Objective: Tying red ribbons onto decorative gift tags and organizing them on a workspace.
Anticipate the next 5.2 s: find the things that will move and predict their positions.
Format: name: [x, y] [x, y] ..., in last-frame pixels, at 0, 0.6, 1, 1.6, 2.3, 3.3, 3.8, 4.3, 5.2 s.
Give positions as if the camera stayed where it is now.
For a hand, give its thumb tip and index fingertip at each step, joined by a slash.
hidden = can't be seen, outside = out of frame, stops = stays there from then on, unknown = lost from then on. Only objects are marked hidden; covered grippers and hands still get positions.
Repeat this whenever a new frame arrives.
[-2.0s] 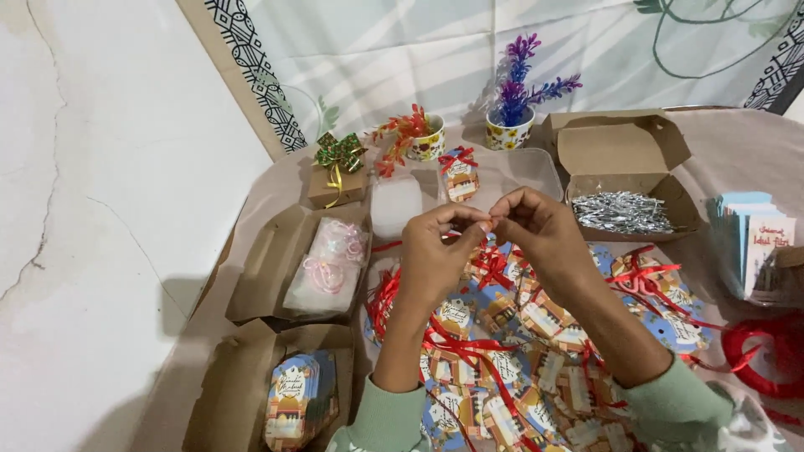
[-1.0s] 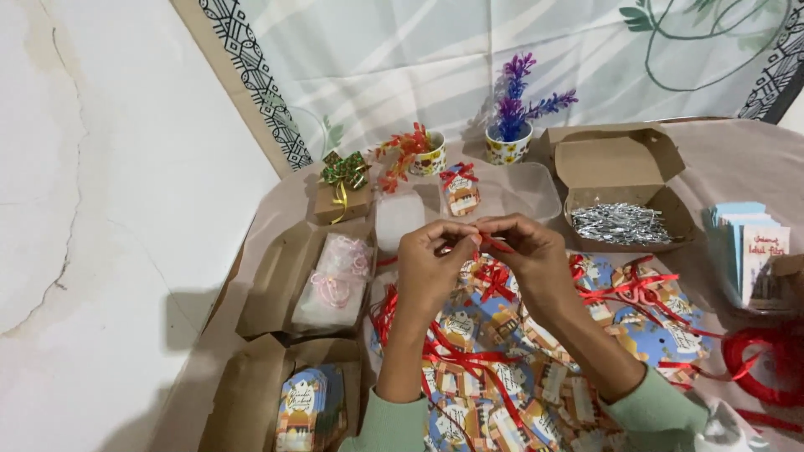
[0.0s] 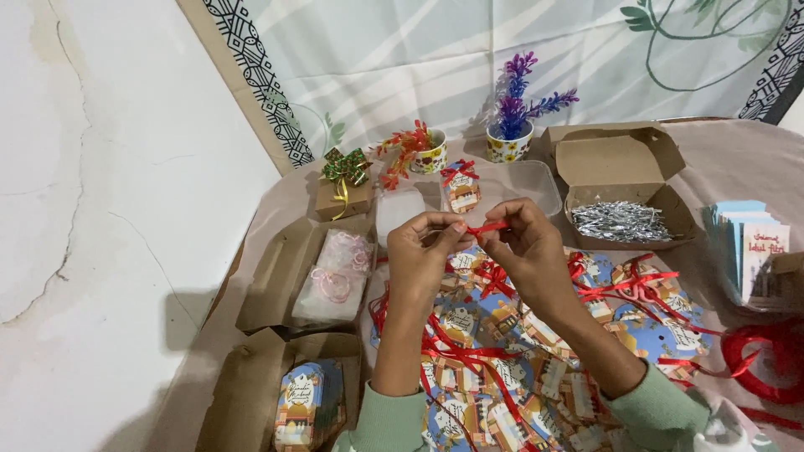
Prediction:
thin red satin ribbon: [484, 229] [476, 247] [475, 248] [485, 248] [485, 240] [485, 241] [484, 239] [483, 239] [489, 243]
left hand: [464, 225]/[465, 220] [452, 230]/[453, 228] [458, 232]/[461, 232] [480, 234]/[478, 232] [476, 234]/[480, 228] [496, 245]/[484, 235] [492, 251]/[476, 219] [488, 250]/[470, 215] [491, 260]/[481, 223]
right hand: [482, 244]/[487, 219] [478, 262]/[477, 231] [484, 258]/[474, 227] [487, 247]/[479, 241] [487, 234]/[481, 239] [489, 236]/[484, 234] [494, 233]/[485, 234] [487, 229]/[480, 229] [490, 252]/[483, 242]

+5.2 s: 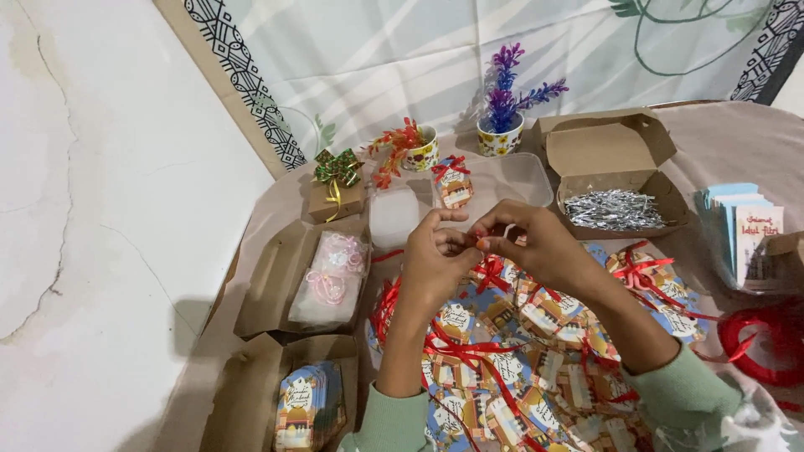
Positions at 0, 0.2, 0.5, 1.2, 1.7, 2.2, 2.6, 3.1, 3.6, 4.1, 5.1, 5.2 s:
left hand: [481, 254]/[471, 218] [484, 254]/[471, 220] [479, 254]/[473, 223] [481, 252]/[466, 224] [471, 244]/[460, 221] [482, 252]/[473, 226] [483, 247]/[476, 222] [484, 244]/[473, 220] [479, 245]/[471, 219] [474, 239]/[471, 222] [466, 236]/[469, 223] [464, 238]/[470, 225]
right hand: [481, 246]/[474, 237] [484, 239]/[480, 236] [488, 233]/[485, 237] [491, 231]/[490, 236] [493, 230]/[482, 215] [486, 241]/[479, 230] [489, 234]/[479, 229] [485, 236]/[473, 227] [485, 238]/[478, 227] [479, 240]/[472, 228] stops

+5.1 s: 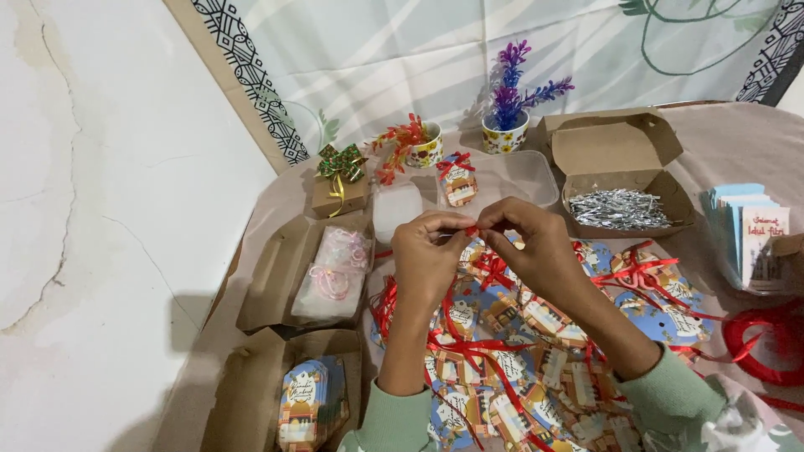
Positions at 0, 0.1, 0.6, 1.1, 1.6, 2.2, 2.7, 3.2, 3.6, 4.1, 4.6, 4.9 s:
thin red satin ribbon: [472, 230] [473, 231] [470, 232] [478, 224] [475, 225] [476, 227] [473, 220] [475, 219] [477, 224] [488, 237] [481, 229] [482, 230]
left hand: [471, 232]/[475, 219] [470, 234]/[476, 221] [468, 235]/[471, 224] [469, 233]/[455, 194] [474, 233]/[456, 205] [475, 230]/[458, 204] [470, 225]/[449, 202] [467, 225]/[442, 199] [472, 229]/[448, 199] [483, 243]/[463, 204] [468, 233]/[449, 199] [475, 235]/[460, 210]
right hand: [485, 235]/[477, 227] [487, 236]/[479, 228] [483, 238]/[477, 227] [488, 229]/[486, 218] [484, 235]/[482, 218] [487, 232]/[483, 219] [473, 247]/[471, 209] [475, 256]/[473, 212] [486, 222]/[484, 209] [488, 227]/[486, 233] [491, 217]/[491, 227] [492, 220]/[490, 228]

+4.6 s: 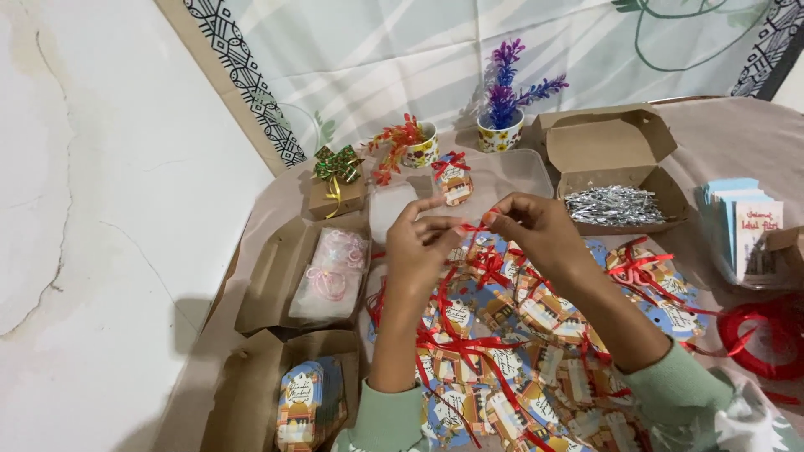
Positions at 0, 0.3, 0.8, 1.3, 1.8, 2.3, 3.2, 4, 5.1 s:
thin red satin ribbon: [475, 229] [476, 229] [471, 232] [471, 228] [470, 228] [472, 250] hidden hidden hidden
thin red satin ribbon: hidden hidden hidden hidden hidden hidden [456, 286] [463, 239] [473, 246]
left hand: [461, 233]/[443, 199] [469, 235]/[454, 210] [465, 236]/[454, 211] [463, 233]/[450, 207] [462, 233]/[441, 201] [462, 244]/[448, 225] [457, 260]/[463, 259] [437, 221]/[448, 226] [479, 251]/[475, 247]
right hand: [484, 217]/[485, 226] [485, 219]/[484, 228] [475, 232]/[473, 225] [477, 237]/[472, 218] [474, 243]/[470, 220] [486, 238]/[481, 234] [513, 236]/[513, 227] [478, 245]/[473, 246] [471, 250]/[475, 252]

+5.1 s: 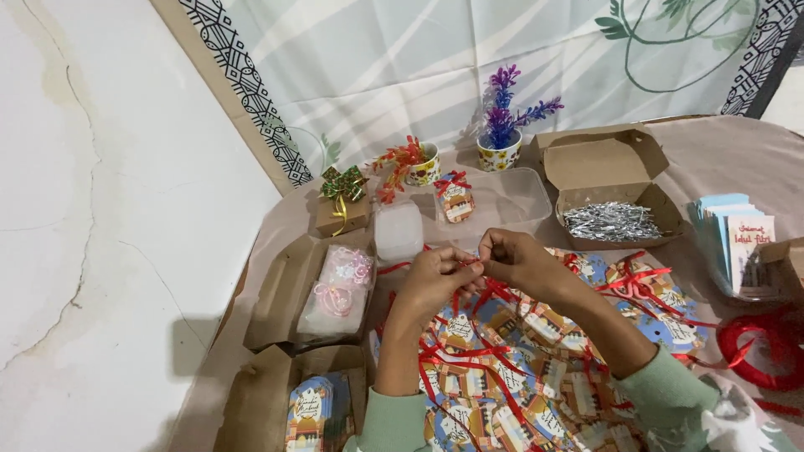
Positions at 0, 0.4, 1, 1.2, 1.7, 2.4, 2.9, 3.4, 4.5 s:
thin red satin ribbon: [475, 261] [466, 244] [453, 242] [415, 220] [446, 252] [468, 243] [483, 255] [471, 244] [468, 247]
left hand: [481, 266]/[477, 262] [439, 239]/[446, 235] [450, 252]/[457, 247] [406, 228]/[415, 227] [444, 240]/[447, 232] [451, 232]/[444, 206] [472, 264]/[483, 258] [467, 256]/[470, 259] [441, 230]/[443, 235]
right hand: [473, 265]/[477, 267] [482, 268]/[485, 273] [479, 272]/[484, 276] [491, 266]/[493, 267] [492, 246]/[490, 236] [496, 242]/[491, 241] [507, 238]/[495, 238] [505, 234]/[492, 228] [478, 255]/[479, 261]

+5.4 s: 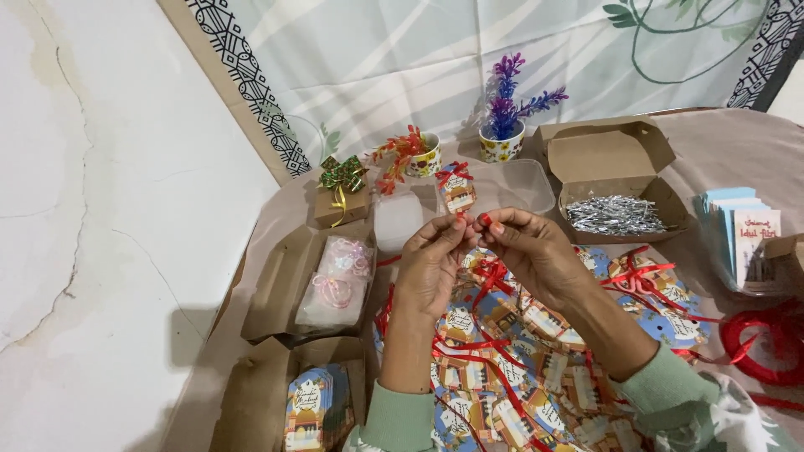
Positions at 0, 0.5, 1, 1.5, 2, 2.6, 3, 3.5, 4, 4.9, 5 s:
thin red satin ribbon: [474, 222] [474, 225] [478, 225] [477, 230] [475, 234] [481, 232] [479, 232] [475, 239] stops
left hand: [463, 221]/[463, 218] [470, 227]/[464, 226] [472, 226]/[469, 217] [470, 225]/[468, 224] [471, 228]/[465, 228] [490, 237]/[479, 226] [478, 225]/[476, 224] [476, 234]/[472, 231] [474, 239]/[472, 236] [474, 246]/[467, 238] [478, 247]/[470, 238]
right hand: [492, 226]/[484, 221] [480, 233]/[476, 224] [478, 232]/[480, 216] [477, 235]/[474, 228] [477, 239]/[475, 231] [482, 238]/[482, 231] [478, 233]/[479, 223] [478, 242]/[474, 232] [478, 242]/[473, 234] stops

